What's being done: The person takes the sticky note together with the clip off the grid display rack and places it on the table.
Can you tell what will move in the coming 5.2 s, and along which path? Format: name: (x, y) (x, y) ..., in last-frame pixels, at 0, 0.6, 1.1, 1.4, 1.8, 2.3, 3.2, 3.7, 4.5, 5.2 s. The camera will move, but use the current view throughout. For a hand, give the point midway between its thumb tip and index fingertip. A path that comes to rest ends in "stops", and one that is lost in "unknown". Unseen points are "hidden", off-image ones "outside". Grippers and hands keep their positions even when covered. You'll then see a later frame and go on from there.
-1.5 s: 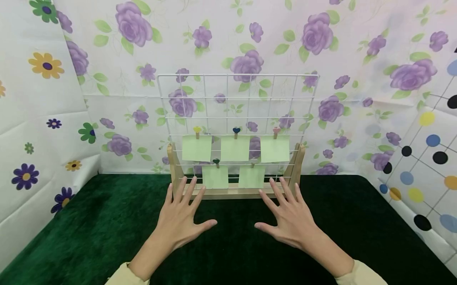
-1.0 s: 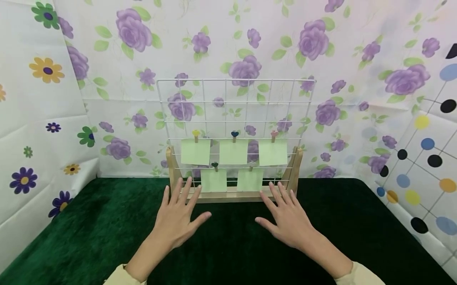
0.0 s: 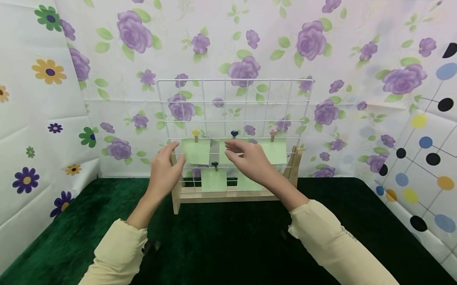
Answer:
light green sticky note: (196, 152) (196, 152) (196, 152) (196, 152) (196, 152) (196, 151) (197, 151) (198, 153) (188, 172) (189, 208)
yellow heart wooden clip: (196, 135) (196, 135) (196, 135) (197, 133) (196, 133) (195, 135) (193, 134) (191, 130) (205, 144) (234, 177)
left hand: (180, 148) (178, 144) (180, 144) (181, 143) (181, 144) (184, 142) (184, 141) (183, 143) (175, 160) (180, 190)
right hand: (222, 147) (199, 134) (193, 128) (192, 129) (191, 130) (190, 132) (188, 133) (187, 128) (201, 143) (229, 173)

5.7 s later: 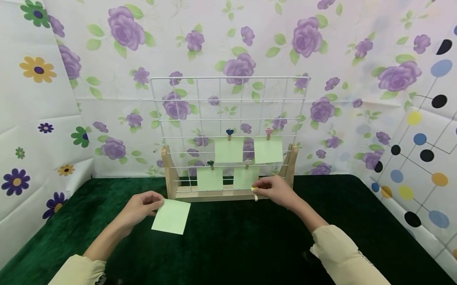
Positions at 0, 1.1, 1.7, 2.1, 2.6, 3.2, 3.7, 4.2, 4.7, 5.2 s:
light green sticky note: (171, 216) (147, 228) (143, 228) (138, 227) (135, 228) (129, 231) stops
yellow heart wooden clip: (255, 193) (296, 211) (305, 213) stops
left hand: (164, 199) (137, 212) (133, 213) (128, 212) (127, 213) (127, 209) (137, 207) (171, 198) (198, 170) (210, 151)
right hand: (249, 188) (289, 204) (298, 207) (296, 207) (296, 206) (301, 195) (302, 173) (285, 168) (264, 159) (246, 141)

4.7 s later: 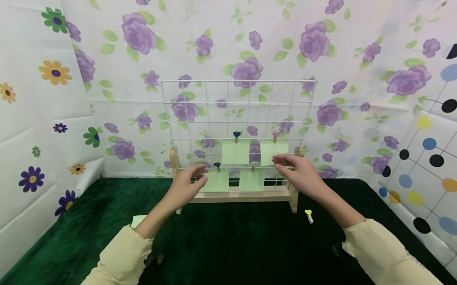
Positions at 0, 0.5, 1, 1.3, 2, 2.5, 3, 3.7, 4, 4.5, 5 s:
light green sticky note: (236, 152) (236, 152) (236, 152) (236, 152) (236, 152) (237, 151) (236, 152) (236, 152) (237, 154) (228, 160) (218, 175)
blue heart wooden clip: (236, 136) (236, 136) (236, 136) (236, 136) (236, 135) (235, 134) (235, 134) (235, 135) (236, 133) (238, 137) (249, 144)
left hand: (205, 171) (216, 153) (220, 147) (222, 145) (224, 146) (223, 142) (224, 142) (224, 143) (223, 144) (216, 150) (205, 163)
right hand: (271, 161) (253, 143) (241, 133) (236, 131) (233, 130) (229, 133) (229, 134) (230, 133) (230, 132) (233, 134) (243, 143)

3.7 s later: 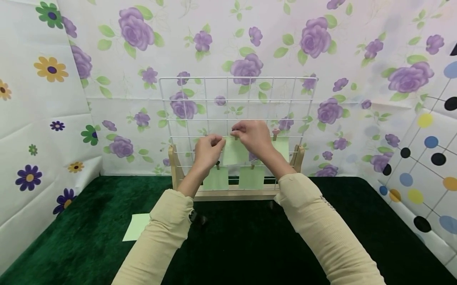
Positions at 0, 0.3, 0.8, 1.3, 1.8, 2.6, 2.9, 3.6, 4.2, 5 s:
light green sticky note: (236, 150) (237, 153) (228, 159) (217, 174) (207, 190) (191, 208) (185, 213) (180, 219) (179, 222) (179, 224)
blue heart wooden clip: (235, 133) (236, 131) (237, 135) (249, 142) (260, 161) (285, 179) (293, 187) (314, 200) (320, 210) (318, 213)
left hand: (223, 141) (222, 143) (215, 149) (204, 162) (194, 175) (178, 195) (173, 200) (168, 205) (167, 208) (166, 210)
right hand: (229, 131) (230, 130) (233, 133) (243, 142) (254, 158) (277, 174) (287, 181) (306, 193) (313, 203) (310, 207)

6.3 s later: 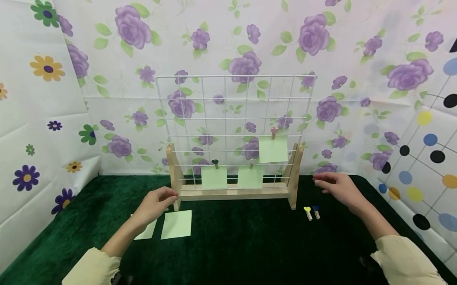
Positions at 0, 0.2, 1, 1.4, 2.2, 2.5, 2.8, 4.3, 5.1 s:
light green sticky note: (273, 149) (273, 149) (273, 149) (273, 149) (273, 149) (273, 149) (273, 149) (275, 151) (266, 157)
left hand: (177, 194) (187, 191) (223, 179) (243, 163) (254, 148) (258, 147) (260, 147) (258, 143) (251, 149)
right hand: (309, 177) (308, 170) (285, 145) (277, 133) (268, 129) (267, 128) (267, 129) (267, 132) (271, 131)

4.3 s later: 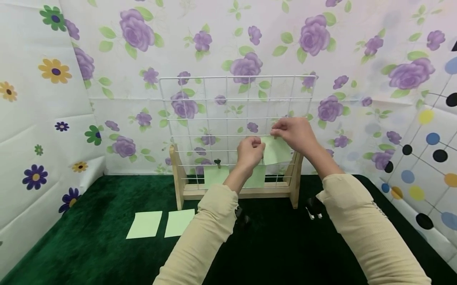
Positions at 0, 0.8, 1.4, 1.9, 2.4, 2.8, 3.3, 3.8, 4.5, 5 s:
light green sticky note: (276, 150) (268, 156) (255, 169) (247, 187) (227, 199) (219, 206) (216, 213) (215, 217) stops
pink heart wooden clip: (275, 132) (279, 134) (280, 152) (285, 166) (293, 181) (306, 192) (321, 200) (326, 206) (327, 210) (327, 211)
left hand: (260, 143) (253, 149) (242, 156) (231, 174) (215, 186) (207, 194) (204, 200) (202, 205) stops
right hand: (268, 132) (272, 131) (274, 148) (278, 161) (286, 175) (298, 185) (311, 193) (317, 199) (319, 204) (319, 204)

